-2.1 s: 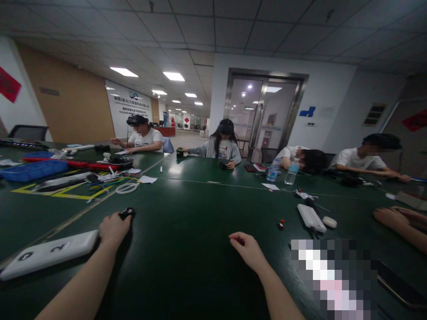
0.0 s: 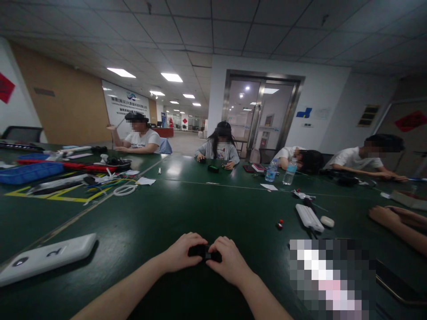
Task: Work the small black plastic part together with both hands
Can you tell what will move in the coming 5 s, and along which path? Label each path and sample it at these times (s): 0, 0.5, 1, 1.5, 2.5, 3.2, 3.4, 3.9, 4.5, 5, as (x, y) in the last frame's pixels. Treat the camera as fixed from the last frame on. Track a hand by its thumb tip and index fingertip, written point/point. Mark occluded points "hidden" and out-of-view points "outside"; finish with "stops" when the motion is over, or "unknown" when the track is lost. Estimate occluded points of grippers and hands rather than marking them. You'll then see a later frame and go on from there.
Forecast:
small black plastic part: (201, 252) (201, 251) (202, 252) (202, 251) (202, 251) (201, 253) (202, 254) (206, 248) (204, 243) (157, 214)
tiny gray insert: hidden (210, 248) (236, 226) (237, 226) (238, 226) hidden hidden hidden hidden hidden
left hand: (201, 260)/(209, 247) (201, 262)/(209, 248) (201, 262)/(208, 244) (201, 261)/(208, 244) (200, 260)/(208, 244) (199, 261)/(206, 254) (199, 261)/(206, 256) (199, 261)/(213, 257) (197, 254)/(209, 249) (155, 219)/(159, 213)
right hand: (209, 263)/(208, 257) (212, 253)/(212, 249) (236, 226)/(236, 224) (237, 226)/(237, 224) (239, 225)/(240, 224) (209, 259)/(202, 251) (209, 261)/(202, 254) (209, 261)/(205, 251) (211, 251)/(210, 252) (218, 246)/(214, 245)

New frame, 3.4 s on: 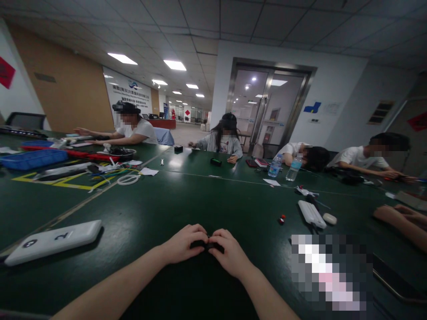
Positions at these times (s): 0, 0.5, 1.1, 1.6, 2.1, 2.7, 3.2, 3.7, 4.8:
small black plastic part: (204, 244) (208, 239) (207, 234) (161, 204) (136, 202) (133, 204) stops
left hand: (201, 251)/(208, 246) (202, 250)/(215, 247) (199, 244)/(211, 240) (158, 208)/(162, 203) (136, 204)/(134, 200) (132, 205)/(131, 201) (133, 204)/(132, 202) (134, 205)/(126, 203) (137, 206)/(127, 208)
right hand: (211, 251)/(205, 244) (211, 251)/(207, 241) (213, 241)/(212, 243) (220, 238)/(216, 236) (239, 228)/(236, 226) stops

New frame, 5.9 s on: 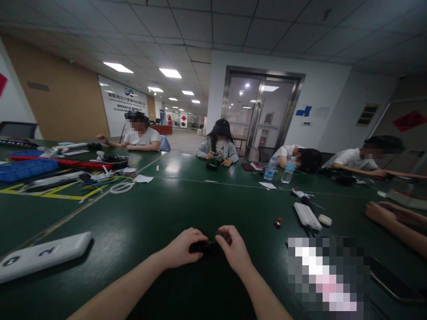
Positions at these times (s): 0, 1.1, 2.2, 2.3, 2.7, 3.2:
tiny gray insert: (218, 233) hidden (227, 228) (219, 231) hidden hidden
left hand: (201, 256)/(210, 243) (201, 254)/(209, 238) (200, 253)/(207, 234) (200, 254)/(207, 232) (200, 254)/(208, 243) (200, 254)/(207, 247)
right hand: (219, 236)/(218, 232) (240, 224)/(241, 222) (227, 231)/(228, 226) (221, 235)/(221, 228) (208, 250)/(205, 246) (209, 251)/(204, 246)

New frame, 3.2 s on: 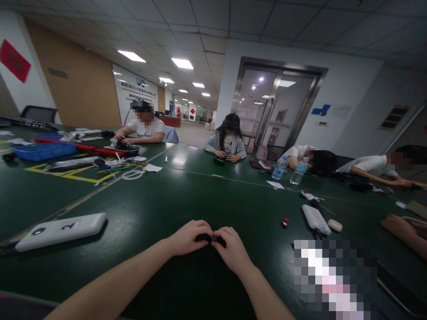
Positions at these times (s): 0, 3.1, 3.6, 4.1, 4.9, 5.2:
small black plastic part: (208, 238) hidden (139, 200) stops
right hand: (214, 243)/(210, 238) (227, 235)/(223, 233) stops

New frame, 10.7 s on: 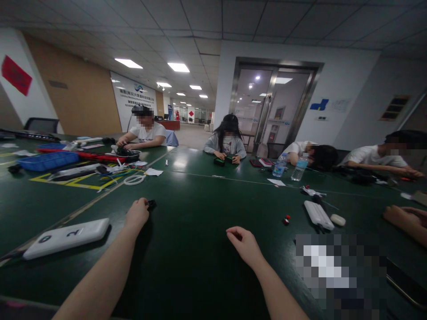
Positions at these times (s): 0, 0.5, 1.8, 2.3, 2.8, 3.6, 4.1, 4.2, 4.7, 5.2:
left hand: (146, 205)/(147, 203) (148, 206)/(149, 204) (146, 205)/(148, 206) (146, 205)/(148, 205) (149, 207)/(150, 206) (151, 208)/(151, 207) (151, 210)/(152, 208) (152, 210)/(151, 208) (149, 210)/(148, 203) (162, 206)/(158, 203)

